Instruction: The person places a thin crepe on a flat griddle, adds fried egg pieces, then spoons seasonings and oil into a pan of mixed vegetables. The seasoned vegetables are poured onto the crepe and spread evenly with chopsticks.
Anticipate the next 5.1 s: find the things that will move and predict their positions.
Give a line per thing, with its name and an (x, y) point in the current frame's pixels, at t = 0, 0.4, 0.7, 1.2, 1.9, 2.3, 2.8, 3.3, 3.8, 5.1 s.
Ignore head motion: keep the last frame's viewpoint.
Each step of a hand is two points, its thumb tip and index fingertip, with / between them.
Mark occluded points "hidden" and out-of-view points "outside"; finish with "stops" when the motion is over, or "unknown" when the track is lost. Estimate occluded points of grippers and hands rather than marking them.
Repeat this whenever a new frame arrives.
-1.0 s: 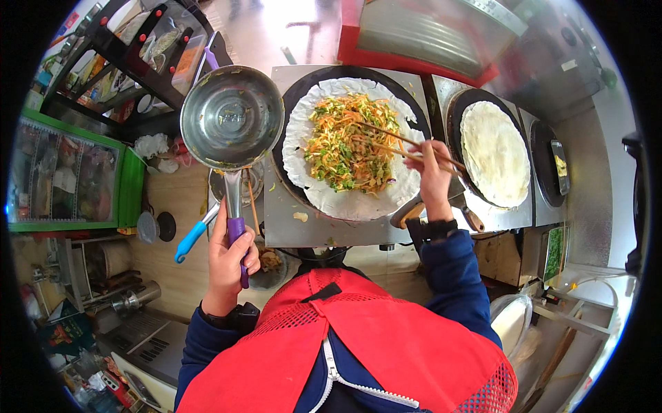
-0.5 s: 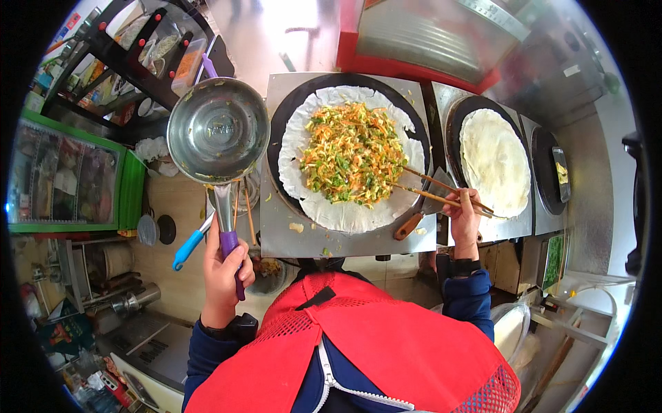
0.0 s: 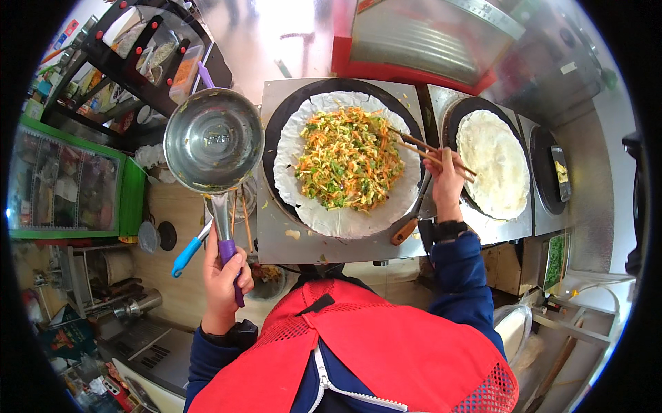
steel saucepan with purple handle: (215, 151) (218, 146) (221, 145) (197, 166) (204, 160) (208, 160) (217, 152) (222, 150) (229, 147) (215, 162)
pair of wooden chopsticks: (432, 155) (442, 202) (440, 204) (380, 139) (373, 181) (385, 192) (400, 135) (433, 177) (431, 206) (404, 189)
left hand: (238, 257)/(216, 221) (239, 251)/(218, 214) (241, 251)/(220, 213) (229, 267)/(207, 232) (232, 266)/(210, 228) (233, 262)/(211, 224) (239, 261)/(217, 221) (240, 258)/(218, 219) (244, 258)/(222, 217) (241, 269)/(218, 230)
right hand: (447, 149)/(440, 150) (463, 200)/(457, 200) (453, 201)/(446, 201) (387, 130)/(383, 136) (392, 180)/(387, 181) (410, 190)/(404, 192) (424, 133)/(418, 136) (452, 173)/(446, 175) (453, 200)/(445, 201) (426, 182)/(421, 184)

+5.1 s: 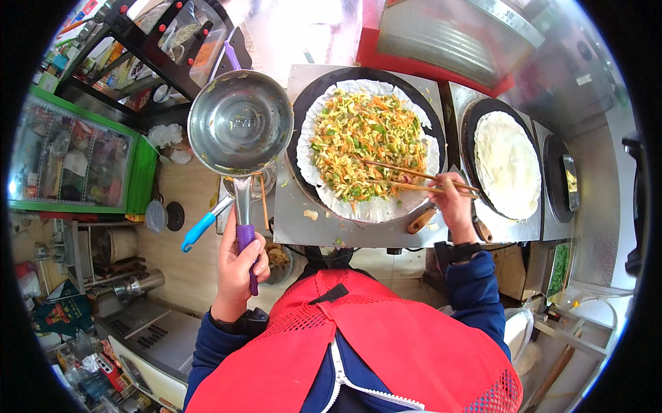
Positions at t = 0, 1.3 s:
steel saucepan with purple handle: (241, 134) (251, 147)
pair of wooden chopsticks: (422, 180) (469, 162)
left hand: (258, 244)/(236, 203) (235, 255)/(233, 211)
right hand: (444, 174)/(439, 176) (484, 153)/(474, 154)

